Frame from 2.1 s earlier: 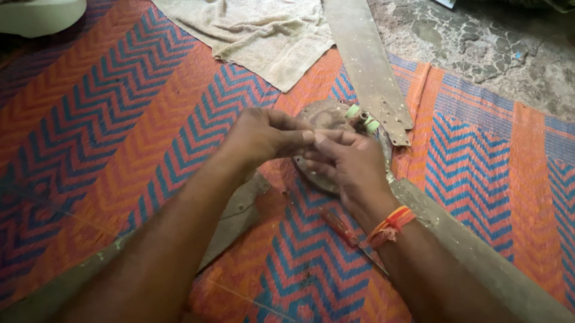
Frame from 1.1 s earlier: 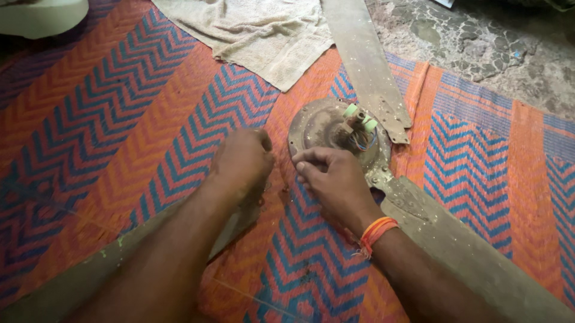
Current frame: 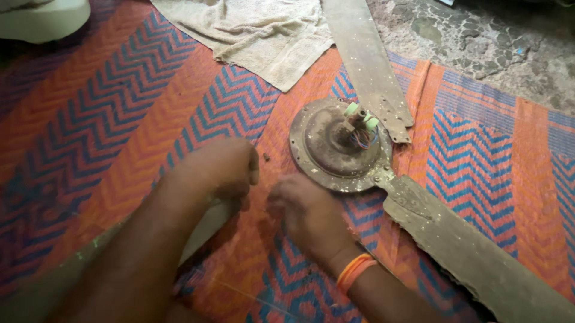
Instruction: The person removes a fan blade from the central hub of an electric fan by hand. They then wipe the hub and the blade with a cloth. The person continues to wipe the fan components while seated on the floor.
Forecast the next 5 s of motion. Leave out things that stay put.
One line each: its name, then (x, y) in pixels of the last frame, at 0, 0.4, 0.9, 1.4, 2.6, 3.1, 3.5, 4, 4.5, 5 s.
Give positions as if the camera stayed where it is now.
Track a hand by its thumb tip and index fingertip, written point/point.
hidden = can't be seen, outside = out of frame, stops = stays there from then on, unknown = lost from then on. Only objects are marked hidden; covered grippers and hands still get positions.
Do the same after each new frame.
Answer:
left hand: (238, 203)/(246, 182) (236, 196)/(235, 181) (252, 208)/(255, 195) (295, 215)/(291, 196) (329, 147)/(334, 148) (320, 144)/(326, 149) (329, 156)/(328, 150) (326, 145)/(326, 137) (321, 156)/(327, 152) (270, 226)/(245, 165)
right hand: (284, 204)/(271, 196) (277, 206)/(267, 186) (286, 204)/(283, 200) (313, 170)/(310, 162) (340, 150)/(333, 144) (336, 154)/(331, 145) (337, 155)/(334, 149) (334, 150)/(331, 143) (335, 153)/(334, 151) (323, 167)/(320, 157)

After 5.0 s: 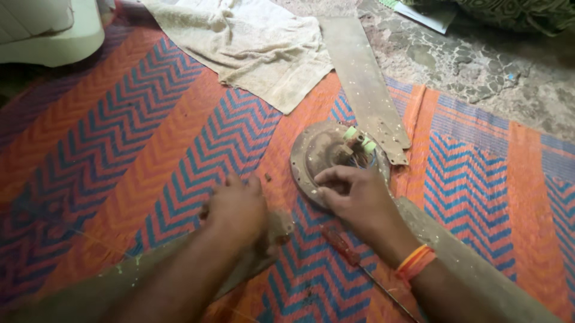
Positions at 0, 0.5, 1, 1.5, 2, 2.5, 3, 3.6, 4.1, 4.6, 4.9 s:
long dusty grey-brown fan blade: (121, 278) (184, 284) (132, 250) (115, 228) (108, 233) (124, 228) (135, 233) (133, 230) (129, 233) (135, 232) (125, 239)
small metal screw: hidden hidden hidden hidden (301, 172) (290, 171) (290, 169) (285, 168) (286, 168) hidden hidden
left hand: (270, 250)/(246, 188) (266, 232)/(261, 215) (294, 169)/(283, 179) (294, 174)/(275, 183) (294, 174)/(276, 178) (288, 170)/(274, 172) (290, 168)/(277, 172) (285, 167)/(274, 172) (283, 169)/(276, 170) (275, 177)/(275, 152) (258, 228)/(269, 163)
right hand: (322, 191)/(319, 182) (334, 175)/(328, 167) (341, 158)/(335, 153) (322, 159)/(318, 153) (305, 172)/(303, 165) (292, 179)/(300, 177) (297, 177)/(301, 180) (292, 184)/(293, 183) (292, 180)/(295, 178) (291, 183)/(294, 182) (293, 187)/(292, 184)

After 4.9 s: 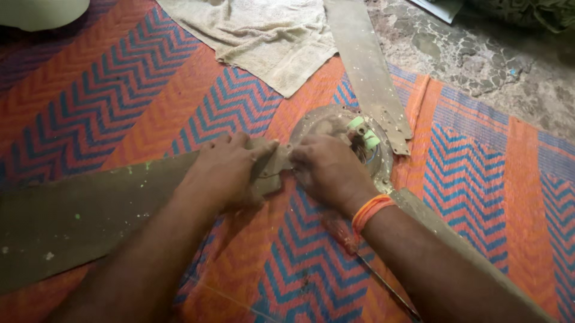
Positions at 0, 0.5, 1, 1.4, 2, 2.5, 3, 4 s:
long dusty grey-brown fan blade: (126, 206) (116, 192) (117, 194) (115, 204) (119, 204) (120, 198) (121, 203) (120, 204)
left hand: (258, 206)/(271, 142) (276, 197)/(282, 145) (251, 202)/(282, 148) (257, 201)/(284, 143) (250, 203)/(281, 142) (256, 194)/(285, 141) (252, 203)/(280, 143) (285, 185)/(277, 146)

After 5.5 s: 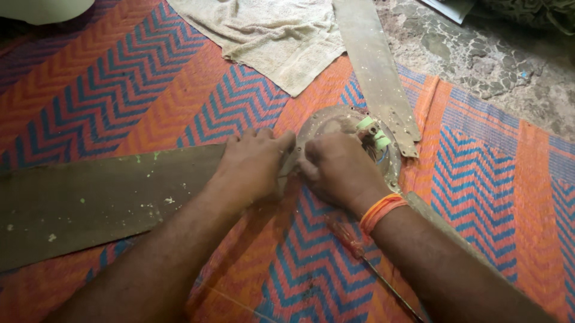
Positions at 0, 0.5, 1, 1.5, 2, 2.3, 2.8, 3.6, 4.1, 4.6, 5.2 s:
long dusty grey-brown fan blade: (129, 196) (127, 198) (127, 197) (122, 188) (117, 193) (112, 193) (110, 196) (111, 200) (120, 218) (120, 210) (133, 204)
left hand: (280, 183)/(287, 148) (286, 182)/(286, 148) (279, 172)/(288, 141) (287, 170)/(290, 140) (290, 177)/(294, 142) (290, 181)/(296, 136) (291, 184)/(297, 141) (286, 178)/(295, 149) (289, 197)/(289, 155) (283, 194)/(290, 153) (291, 185)/(285, 158)
right hand: (301, 158)/(314, 162) (303, 171)/(300, 168) (304, 158)/(303, 159) (305, 158)/(301, 152) (311, 157)/(310, 152) (310, 158)/(311, 152) (315, 161)/(315, 157) (314, 166)/(309, 165) (315, 164)/(311, 161) (310, 166)/(316, 169) (306, 170)/(313, 168)

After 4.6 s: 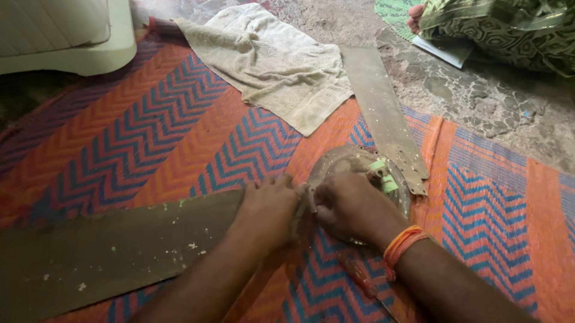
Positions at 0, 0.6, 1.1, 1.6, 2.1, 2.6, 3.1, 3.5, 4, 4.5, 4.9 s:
long dusty grey-brown fan blade: (139, 247) (151, 241) (157, 236) (153, 244) stops
left hand: (293, 232)/(300, 191) (301, 223)/(295, 196) (308, 189)/(301, 185) (307, 193)/(298, 198) (310, 194)/(302, 192) (304, 200)/(298, 191) (309, 191)/(300, 184) (305, 194)/(299, 186) (305, 194)/(296, 191) (308, 203)/(296, 189) (309, 197)/(301, 182)
right hand: (319, 206)/(325, 208) (315, 209)/(323, 206) (315, 205)/(313, 200) (315, 210)/(317, 211) (316, 214)/(315, 208) (314, 212)/(317, 203) (311, 204)/(317, 201) (317, 206)/(320, 206) (314, 200)/(312, 202) stops

